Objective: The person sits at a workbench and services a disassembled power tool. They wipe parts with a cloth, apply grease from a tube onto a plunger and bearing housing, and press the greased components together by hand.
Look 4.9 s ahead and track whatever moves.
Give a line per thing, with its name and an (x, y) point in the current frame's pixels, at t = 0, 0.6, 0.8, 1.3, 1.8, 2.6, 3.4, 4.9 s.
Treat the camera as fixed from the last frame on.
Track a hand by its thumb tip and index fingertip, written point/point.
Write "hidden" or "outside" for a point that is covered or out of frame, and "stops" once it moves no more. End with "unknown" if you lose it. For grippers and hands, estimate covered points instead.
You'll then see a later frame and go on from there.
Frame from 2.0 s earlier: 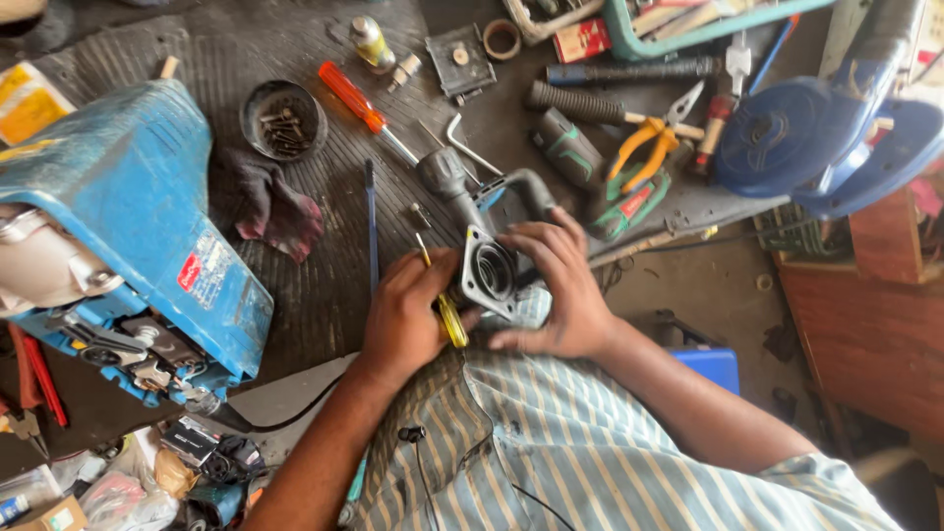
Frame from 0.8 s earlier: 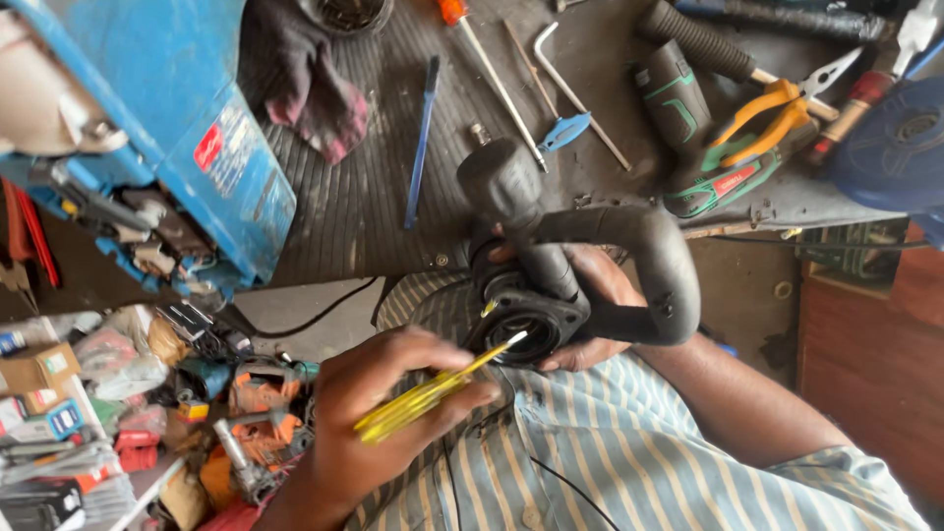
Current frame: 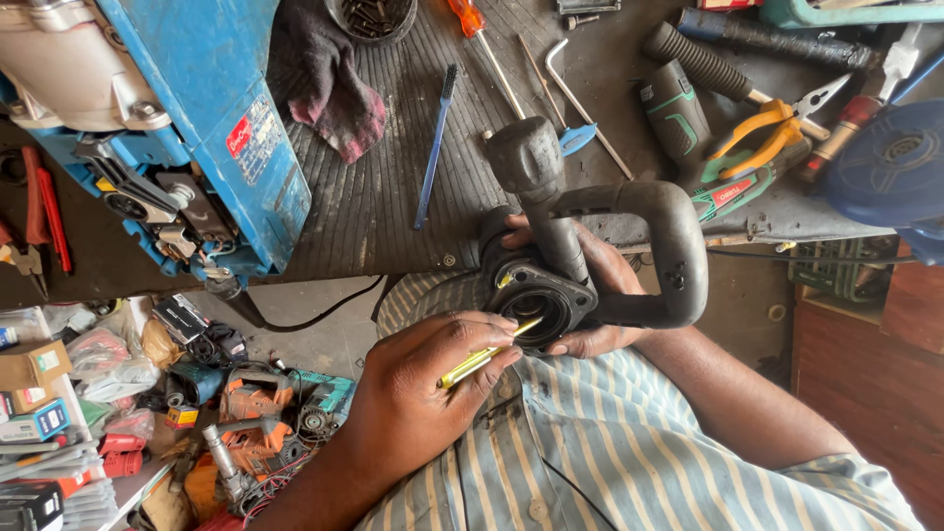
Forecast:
small yellow screwdriver: (479, 358) (485, 369) (476, 363) (483, 373) (482, 378) (483, 373) (483, 375) (361, 273)
left hand: (512, 362)/(501, 334) (515, 363)/(498, 349) (508, 359)/(491, 342) (513, 368)/(496, 352) (510, 383)/(498, 357) (508, 376)/(508, 343) (509, 389)/(515, 361) (418, 283)/(381, 252)

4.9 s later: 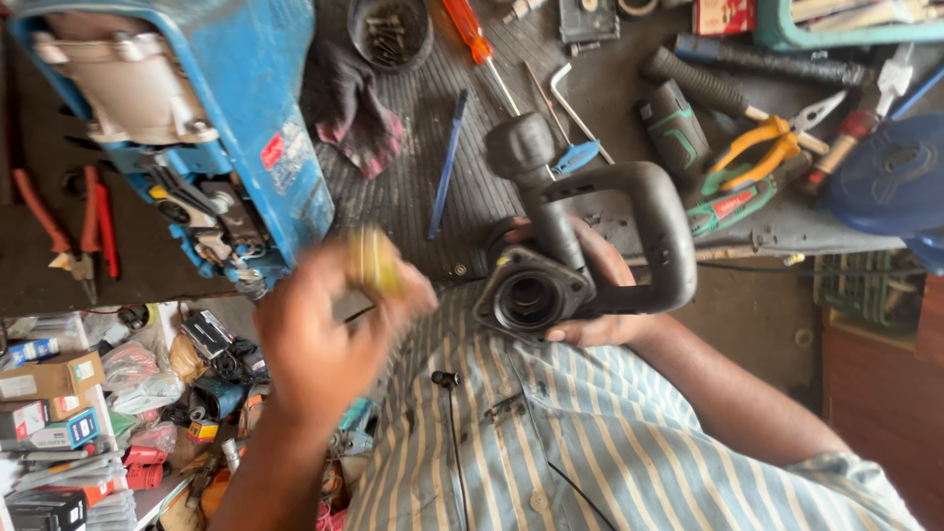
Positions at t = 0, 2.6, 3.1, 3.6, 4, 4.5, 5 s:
black tool housing with loop handle: (561, 251) (573, 244) (559, 229) (554, 216) stops
small yellow screwdriver: (373, 263) (414, 184) stops
right hand: (551, 342)/(529, 219) (565, 336)/(545, 213) (547, 319)/(548, 196) (536, 312)/(540, 189) stops

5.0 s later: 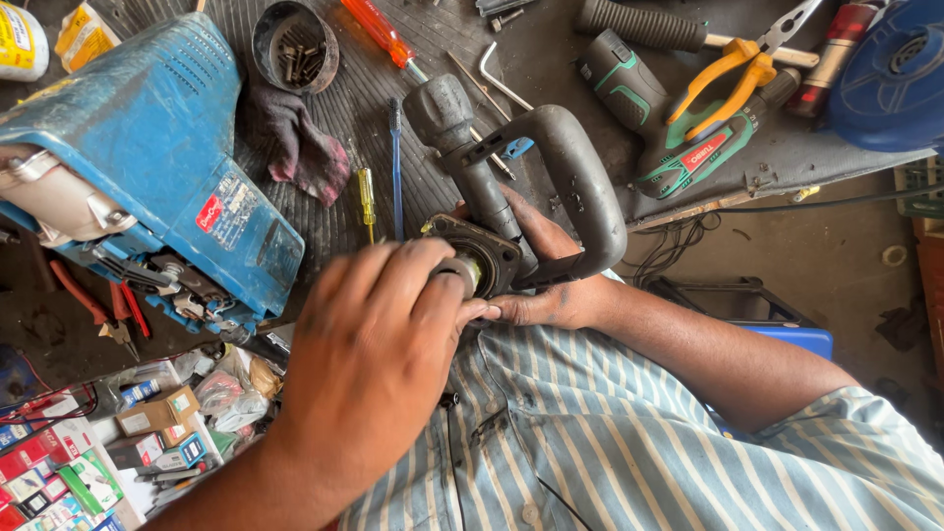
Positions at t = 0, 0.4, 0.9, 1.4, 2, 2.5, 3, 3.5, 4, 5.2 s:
black tool housing with loop handle: (496, 214) (496, 218) (487, 223) (482, 227) (490, 206) (486, 253) (502, 300) (489, 284) (455, 197) (521, 185)
greased metal plunger: (459, 274) (458, 280) (449, 291) (450, 296) (472, 275) (454, 325) (460, 367) (445, 350) (445, 264) (508, 243)
left hand: (474, 316)/(456, 286) (477, 302)/(404, 191) (456, 297)/(396, 184) (457, 299)/(401, 191) (417, 281)/(409, 194) (406, 325)/(409, 242) (438, 378)/(397, 269) (438, 364)/(410, 275) (491, 288)/(373, 181) (542, 274)/(478, 167)
right hand: (488, 321)/(472, 185) (493, 321)/(469, 195) (483, 328)/(470, 191) (483, 335)/(471, 196) (512, 282)/(506, 192) (473, 345)/(586, 240) (477, 404)/(598, 305) (450, 371)/(533, 271) (384, 339)/(438, 184) (401, 214)/(470, 90)

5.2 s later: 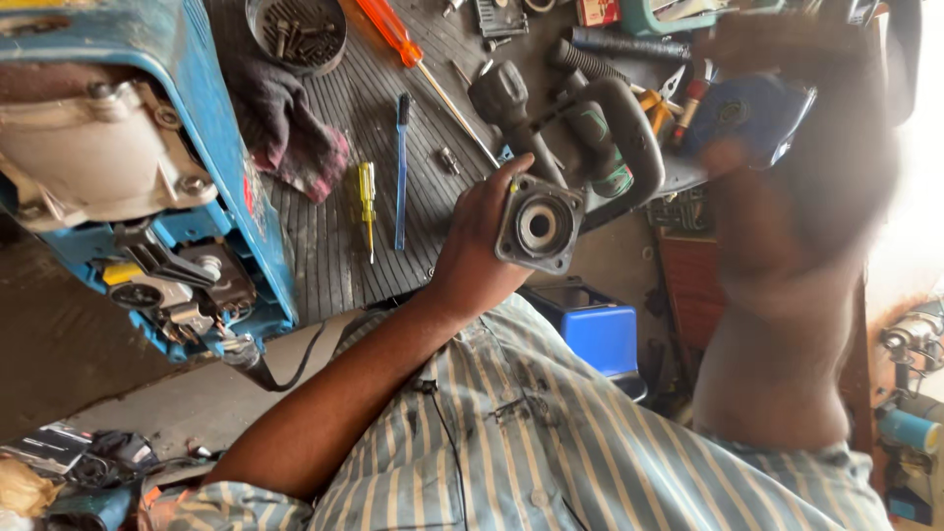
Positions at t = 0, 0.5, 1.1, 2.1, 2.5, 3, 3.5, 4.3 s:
black tool housing with loop handle: (552, 177) (521, 196) (513, 227) (513, 189) (507, 190) (500, 190) (502, 190) (490, 179)
greased metal plunger: (538, 226) (514, 251) (512, 283) (513, 242) (509, 243) (510, 241) (516, 241) (506, 227)
left hand: (557, 251)/(524, 161) (498, 285)/(486, 174) (498, 281)/(480, 211) (499, 257)/(469, 170) (511, 233)/(442, 148) (502, 246)/(440, 137) (503, 249)/(423, 143) (492, 320)/(474, 227)
right hand: (669, 166)/(697, 90) (551, 252)/(628, 169) (523, 283)/(553, 210) (539, 253)/(553, 162) (533, 243)/(541, 164) (524, 239)/(529, 145) (539, 236)/(521, 146) (595, 169)/(502, 119)

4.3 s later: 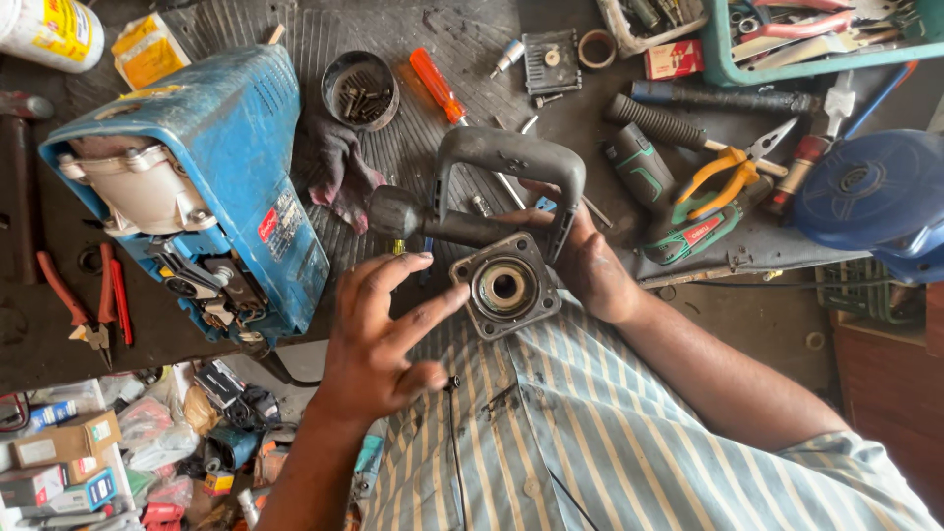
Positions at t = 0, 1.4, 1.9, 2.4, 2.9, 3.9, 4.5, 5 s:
black tool housing with loop handle: (494, 236) (497, 217) (500, 229) (508, 243) (517, 253) (533, 171) outside outside
greased metal plunger: (504, 286) (502, 271) (509, 285) (516, 299) (528, 305) hidden outside hidden
left hand: (437, 379)/(460, 282) (477, 407)/(480, 310) (493, 298)/(398, 199) (473, 415)/(480, 327) (461, 333)/(421, 285) (440, 347)/(388, 259) (78, 448)/outside (45, 331)/outside
right hand: (596, 239)/(530, 178) (564, 217)/(545, 164) (572, 238)/(560, 177) (582, 257)/(570, 205) (601, 281)/(556, 204) (488, 242)/(544, 149) (197, 451)/(133, 412) (302, 401)/(272, 376)

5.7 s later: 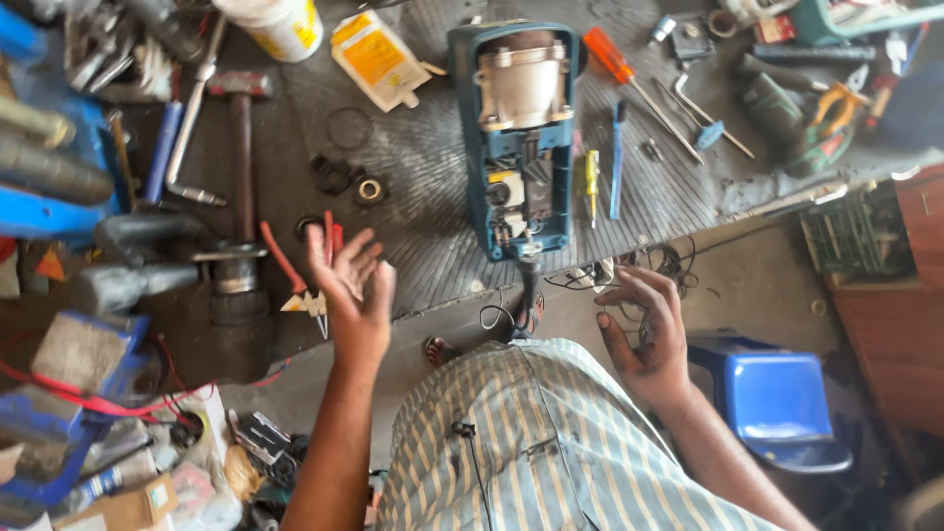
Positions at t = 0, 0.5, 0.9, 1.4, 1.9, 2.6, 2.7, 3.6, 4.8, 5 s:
dirty maroon rag: (562, 126) (562, 126) (562, 126) (654, 122) (535, 409) (495, 503) (494, 505) (525, 359) (396, 360) (328, 317)
small dark bushing with metal ring: (369, 190) (375, 198) (445, 257) stops
left hand: (399, 263)/(336, 218) (392, 195)/(371, 179) (450, 254)/(432, 230) (461, 355)/(430, 345) (534, 414)/(502, 401) (489, 515)/(482, 461) (488, 507)/(471, 468) (519, 392)/(512, 345) (377, 332)/(397, 349) (283, 295)/(358, 306)
right hand: (606, 315)/(622, 278) (621, 312)/(624, 286) (605, 192)/(614, 169) (651, 126)/(665, 112) (553, 393)/(538, 356) (519, 477)/(501, 445) (522, 483)/(505, 455) (494, 275)/(499, 317) (486, 412)/(383, 335) (469, 455)/(368, 360)

